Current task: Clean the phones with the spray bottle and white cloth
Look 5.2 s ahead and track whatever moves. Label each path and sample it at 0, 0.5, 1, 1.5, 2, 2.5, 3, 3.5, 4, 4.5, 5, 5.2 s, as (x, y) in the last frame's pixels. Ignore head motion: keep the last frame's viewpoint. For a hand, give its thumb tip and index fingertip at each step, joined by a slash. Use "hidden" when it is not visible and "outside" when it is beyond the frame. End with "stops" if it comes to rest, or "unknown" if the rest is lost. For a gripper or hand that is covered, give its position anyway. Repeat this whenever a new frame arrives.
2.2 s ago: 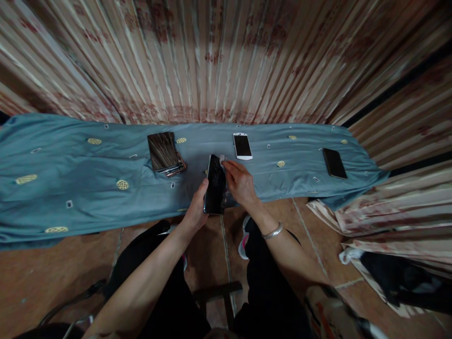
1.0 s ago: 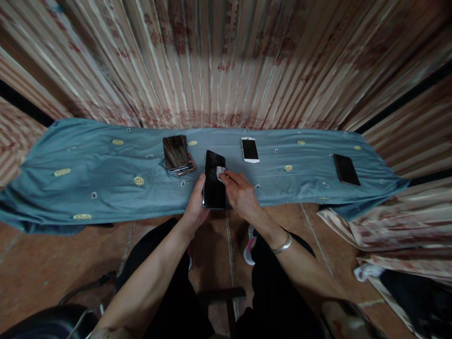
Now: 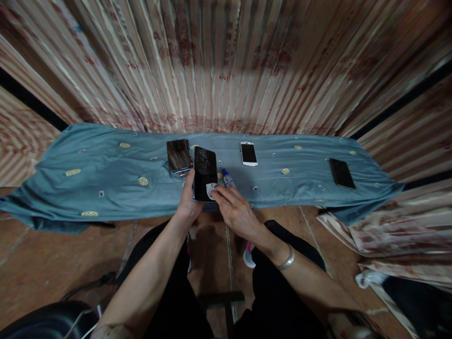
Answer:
smartphone with blue-purple back: (206, 174) (207, 171) (211, 171) (218, 177) (224, 182) (226, 183) (224, 182) (228, 189) (229, 186) (223, 180) (215, 176) (210, 174)
small white cloth: (212, 190) (208, 192) (209, 189) (215, 179) (222, 173) (226, 170) (218, 174) (229, 161) (237, 159) (231, 163) (222, 173) (218, 179)
left hand: (195, 168)/(206, 169) (196, 165)/(209, 164) (200, 166)/(212, 169) (209, 170)/(217, 175) (215, 177)/(225, 176) (216, 176)/(230, 174) (212, 174)/(223, 170) (224, 179)/(231, 178) (224, 177)/(230, 181) (215, 172)/(225, 175) (205, 171)/(215, 171) (200, 169)/(211, 170)
right hand: (220, 202)/(206, 192) (217, 204)/(203, 195) (218, 200)/(203, 192) (223, 190)/(211, 181) (229, 184)/(217, 175) (233, 181)/(222, 171) (226, 187)/(214, 177) (235, 175)/(225, 163) (242, 171)/(233, 160) (237, 175)/(228, 166) (229, 183)/(219, 173) (225, 190)/(214, 180)

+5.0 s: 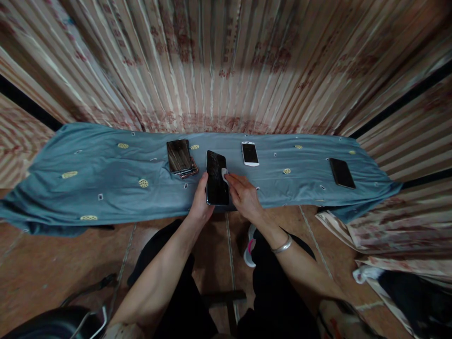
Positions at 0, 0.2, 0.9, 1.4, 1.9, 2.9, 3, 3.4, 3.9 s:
smartphone with blue-purple back: (218, 178) (213, 176) (208, 177) (210, 177) (216, 181) (229, 189) stops
small white cloth: (225, 174) (221, 181) (213, 194) (205, 194) (211, 187) (233, 163) (235, 163) (240, 175) hidden
left hand: (207, 173)/(218, 173) (202, 171)/(213, 172) (196, 172)/(210, 173) (198, 174)/(215, 172) unknown
right hand: (232, 185)/(221, 175) (227, 191)/(216, 182) (213, 205)/(205, 198) (209, 208)/(199, 198) (214, 199)/(204, 191) (238, 176)/(230, 164) (240, 175)/(231, 164) (238, 173)/(235, 172) unknown

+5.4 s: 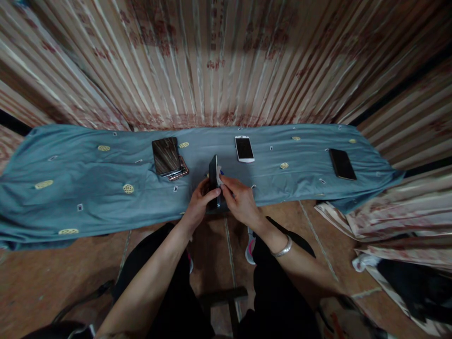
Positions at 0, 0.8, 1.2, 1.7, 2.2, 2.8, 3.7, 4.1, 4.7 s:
smartphone with blue-purple back: (215, 182) (220, 186) (221, 186) (228, 192) (225, 190) (219, 186) (206, 178) (199, 175) (203, 176)
small white cloth: (220, 174) (220, 170) (218, 171) (228, 163) (229, 164) (225, 172) (216, 191) (216, 201) (216, 196)
left hand: (221, 189)/(216, 179) (223, 192)/(227, 187) (222, 190)/(224, 189) (229, 196)/(232, 187) (226, 195)/(228, 183) (219, 191)/(224, 182) (209, 185)/(205, 172) (206, 181)/(199, 171) (209, 181)/(197, 170)
right hand: (222, 186)/(213, 178) (224, 184)/(214, 173) (224, 186)/(212, 174) (233, 175)/(224, 164) (232, 176)/(225, 166) (228, 180)/(219, 172) (218, 197)/(208, 189) stops

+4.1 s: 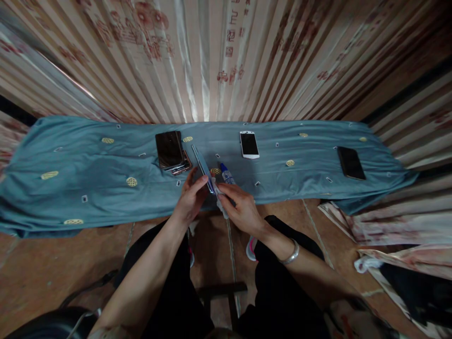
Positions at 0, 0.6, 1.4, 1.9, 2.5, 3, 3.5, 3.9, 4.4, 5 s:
smartphone with blue-purple back: (203, 169) (207, 170) (231, 185) (238, 191) (235, 189) (225, 180) (207, 170) (199, 166) (202, 169) (213, 172)
small white cloth: (219, 196) (220, 191) (230, 168) (240, 160) (241, 170) (230, 180) (224, 197) (219, 198) (215, 184) (220, 180)
left hand: (209, 176)/(202, 166) (213, 176)/(201, 164) (236, 195)/(225, 174) (243, 209)/(231, 177) (240, 203)/(226, 173) (230, 193)/(218, 168) (212, 179)/(201, 162) (206, 173)/(197, 162) (208, 173)/(200, 164) (218, 177)/(207, 168)
right hand: (220, 196)/(209, 188) (222, 193)/(210, 185) (237, 179)/(225, 167) (245, 171)/(236, 156) (241, 172)/(232, 164) (231, 182)/(222, 173) (223, 191)/(213, 184) (221, 192)/(211, 184) (221, 195)/(208, 181) (226, 190)/(212, 177)

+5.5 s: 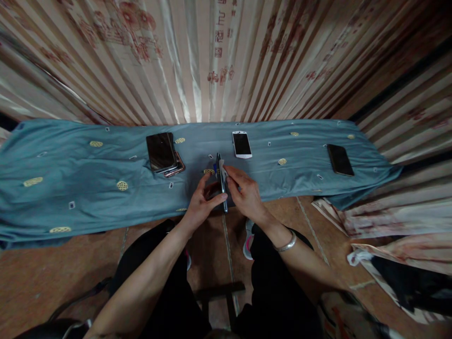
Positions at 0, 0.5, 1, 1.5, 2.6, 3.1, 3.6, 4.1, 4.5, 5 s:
smartphone with blue-purple back: (222, 183) (230, 189) (232, 189) (223, 179) (204, 168) (203, 165) (209, 169) (214, 169) (217, 164) (205, 167)
small white cloth: (222, 168) (233, 159) (232, 160) (229, 179) (219, 186) (220, 187) (218, 178) (223, 176) (235, 184) (230, 188)
left hand: (227, 193)/(214, 173) (236, 206)/(223, 176) (239, 207)/(225, 174) (229, 193)/(217, 168) (209, 174)/(198, 163) (210, 171)/(197, 162) (214, 172)/(199, 162) (214, 172)/(201, 163) (204, 170)/(196, 165) (193, 161)/(203, 162)
right hand: (228, 179)/(218, 166) (237, 172)/(228, 156) (235, 171)/(227, 157) (229, 178)/(219, 166) (221, 189)/(211, 180) (222, 189)/(212, 180) (218, 191)/(211, 175) (224, 186)/(216, 176) (236, 173)/(238, 179) (227, 179)/(228, 178)

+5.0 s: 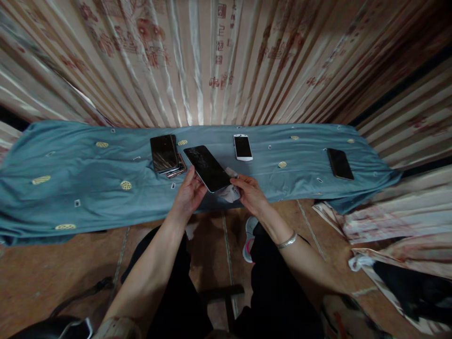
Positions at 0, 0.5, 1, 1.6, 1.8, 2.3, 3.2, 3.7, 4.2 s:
smartphone with blue-purple back: (207, 169) (204, 169) (204, 170) (199, 168) (198, 169) (201, 172) (218, 189) (220, 188) (217, 185)
small white cloth: (230, 189) (223, 195) (221, 197) (220, 197) (216, 201) (211, 189) (221, 164) (229, 164) (233, 170)
left hand: (196, 163)/(205, 164) (190, 160)/(211, 162) (188, 164)/(208, 162) (189, 163)/(204, 160) (190, 163)/(205, 164) (194, 165)/(210, 168) (215, 179)/(223, 179) (217, 179)/(227, 185) (207, 175)/(220, 176)
right hand: (228, 181)/(229, 179) (221, 186)/(221, 184) (222, 186)/(219, 192) (223, 188)/(217, 186) (218, 191)/(212, 183) (216, 197)/(202, 186) (227, 182)/(215, 167) (238, 175)/(227, 160) (236, 173)/(228, 163)

